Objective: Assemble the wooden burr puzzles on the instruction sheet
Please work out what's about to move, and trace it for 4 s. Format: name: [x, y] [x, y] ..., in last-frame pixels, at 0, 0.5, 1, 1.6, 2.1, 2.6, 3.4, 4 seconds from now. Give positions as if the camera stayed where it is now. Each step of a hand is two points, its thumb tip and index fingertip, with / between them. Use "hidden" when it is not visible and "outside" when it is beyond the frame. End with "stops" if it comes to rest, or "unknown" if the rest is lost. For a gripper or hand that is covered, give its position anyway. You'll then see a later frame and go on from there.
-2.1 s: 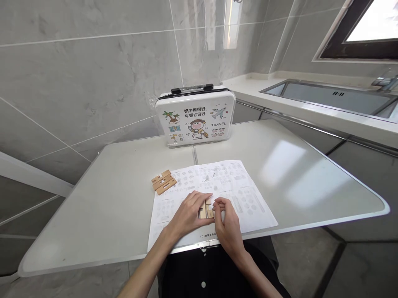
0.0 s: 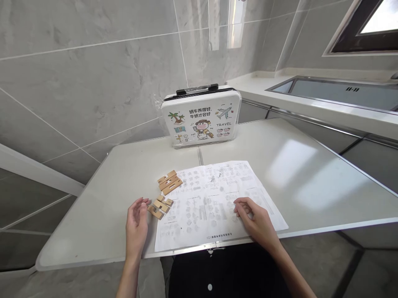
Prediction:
dark wooden slat with oval slot: [172, 187] [172, 187] [172, 187] [172, 187] [178, 184] [223, 198] [225, 203] [222, 207]
dark notched wooden slat: [169, 182] [169, 182] [169, 182] [169, 182] [176, 179] [223, 190] [225, 194] [225, 194]
dark notched wooden slat: [167, 176] [167, 176] [167, 176] [167, 176] [174, 174] [221, 182] stops
left hand: [144, 204]/[144, 199] [145, 203]/[145, 200] [146, 204]/[145, 199] [166, 191]/[160, 183] [179, 187]/[171, 175] [224, 200]/[221, 179] [218, 185]/[214, 189] [212, 179]/[211, 186]
right hand: [238, 204]/[235, 206] [238, 204]/[235, 206] [237, 205]/[234, 206] [237, 203]/[234, 206] [237, 202]/[234, 205] [239, 200]/[236, 203] [230, 206]/[233, 196] [226, 211]/[232, 208]

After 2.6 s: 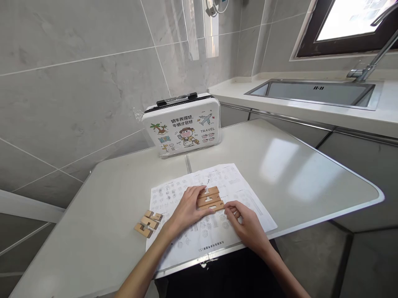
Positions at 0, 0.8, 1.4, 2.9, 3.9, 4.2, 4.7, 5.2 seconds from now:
dark wooden slat with oval slot: [213, 207] [215, 213] [213, 217] [230, 195] [226, 196] [226, 198] [225, 199] [220, 202]
dark notched wooden slat: [209, 191] [210, 192] [208, 190] [212, 200] [212, 203] stops
left hand: [214, 210]/[209, 188] [206, 194]/[203, 198] [199, 188]/[200, 196] [208, 204]/[203, 206] [210, 208]/[204, 209] [209, 209]/[204, 209] [210, 209]/[205, 210] [211, 209]/[209, 211]
right hand: [227, 208]/[225, 211] [220, 215]/[222, 204] [217, 220]/[222, 216] [234, 205]/[228, 194] [230, 210]/[228, 192] [230, 211]/[227, 194] [229, 212]/[225, 194] [226, 216]/[219, 198]

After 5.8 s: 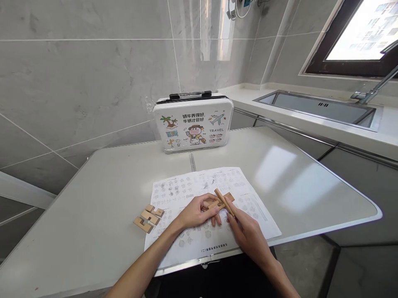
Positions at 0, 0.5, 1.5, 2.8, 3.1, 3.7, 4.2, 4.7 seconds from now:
dark wooden slat with oval slot: [225, 204] [218, 189] [210, 185] [210, 195] [211, 196] [210, 195] [209, 192] [210, 191]
dark notched wooden slat: [222, 203] [222, 203] [216, 213] [223, 188] [223, 188] [228, 187] stops
dark notched wooden slat: [221, 203] [217, 188] [208, 186] [216, 196] [217, 197] [218, 198] [218, 192] [217, 192]
left hand: [223, 209]/[225, 206] [214, 196]/[213, 192] [205, 186]/[208, 188] [213, 197]/[216, 197] [213, 198]/[217, 199] [212, 197]/[217, 198] [211, 193]/[215, 193] [211, 193]/[214, 195]
right hand: [231, 217]/[224, 197] [230, 214]/[232, 193] [226, 215]/[223, 215] [233, 188]/[228, 191] [232, 189]/[226, 189] [234, 188]/[228, 187] [236, 192]/[237, 202] [232, 196]/[236, 207]

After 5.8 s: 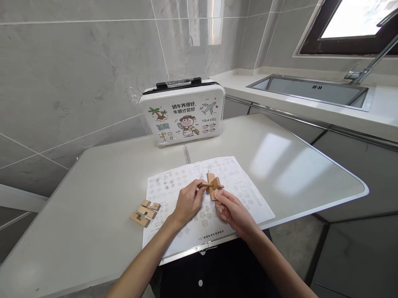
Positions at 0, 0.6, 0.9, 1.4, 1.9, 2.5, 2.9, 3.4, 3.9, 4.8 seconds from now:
dark wooden slat with oval slot: [206, 185] [207, 180] [204, 174] [211, 178] [228, 161] stops
dark notched wooden slat: [213, 187] [210, 183] [207, 177] [212, 180] [228, 162] [231, 157] stops
dark notched wooden slat: [215, 184] [212, 180] [209, 175] [214, 177] [230, 160] stops
light notched wooden block: [139, 219] [139, 219] [139, 219] [139, 219] [139, 219] [139, 219] [139, 219] [145, 219] [151, 219] [187, 203]
light notched wooden block: [146, 212] [146, 212] [146, 212] [146, 212] [146, 212] [146, 212] [146, 212] [149, 215] [155, 212] [201, 207]
light notched wooden block: [150, 205] [150, 205] [150, 205] [150, 205] [150, 205] [150, 205] [150, 205] [152, 207] [161, 205] [209, 208]
left hand: [206, 187]/[210, 185] [201, 183]/[205, 171] [201, 182]/[207, 178] [201, 186]/[204, 168] [200, 186]/[201, 170] [202, 188]/[205, 178] [202, 189]/[206, 181] [162, 210]/[149, 198] [168, 214]/[154, 198] [197, 219]/[195, 193]
right hand: [215, 192]/[218, 201] [213, 188]/[217, 197] [209, 183]/[213, 194] [213, 185]/[218, 195] [227, 164]/[229, 172] [231, 158]/[236, 161] [232, 197]/[235, 206] [232, 203]/[233, 211] [232, 203]/[232, 211] [209, 219]/[209, 210]

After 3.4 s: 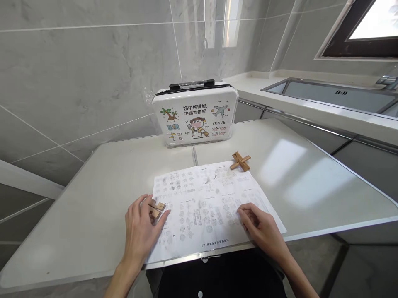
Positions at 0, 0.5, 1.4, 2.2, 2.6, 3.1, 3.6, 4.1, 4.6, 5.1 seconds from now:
light notched wooden block: [149, 217] [155, 217] [192, 205] [185, 189] [187, 192] [185, 188] [184, 187] [182, 184] stops
light notched wooden block: [154, 213] [160, 210] [206, 210] [188, 188] [188, 187] [186, 184] [186, 183] [182, 180] stops
light notched wooden block: [157, 205] [167, 204] [214, 212] [206, 208] [206, 208] [206, 208] [205, 207] [198, 182] [193, 183] [189, 180]
left hand: [166, 210]/[155, 196] [173, 214]/[160, 197] [201, 223]/[201, 195] [194, 201]/[190, 179] [195, 205]/[192, 181] [193, 197]/[189, 178] [192, 197]/[188, 178] [191, 191]/[186, 176] [190, 187]/[182, 173] [192, 190]/[183, 173]
right hand: [239, 210]/[239, 218] [239, 209]/[239, 218] [214, 224]/[214, 215] [193, 187]/[192, 185] [194, 185]/[195, 186] [207, 195]/[209, 196] [204, 201]/[205, 201] [198, 175]/[198, 176] [197, 176]/[198, 176] [194, 182]/[194, 178]

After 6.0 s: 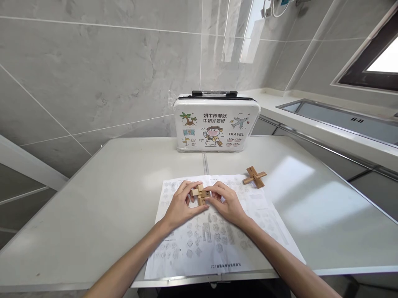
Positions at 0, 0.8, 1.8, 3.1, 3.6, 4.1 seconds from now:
light notched wooden block: [200, 195] [199, 196] [202, 199] [203, 197] [205, 199] [232, 173]
light notched wooden block: [198, 192] [197, 192] [198, 193] [199, 195] [201, 199] [231, 171]
light notched wooden block: [205, 194] [203, 194] [204, 194] [205, 194] [206, 198] [234, 171]
left hand: [209, 207]/[204, 184] [207, 205]/[202, 186] [200, 195]/[202, 185] [205, 206]/[205, 188] [203, 212]/[206, 187] [200, 192]/[199, 181]
right hand: [207, 196]/[203, 192] [205, 198]/[203, 192] [206, 196]/[204, 192] [208, 191]/[215, 206] [209, 193]/[215, 210] [231, 172]/[228, 178]

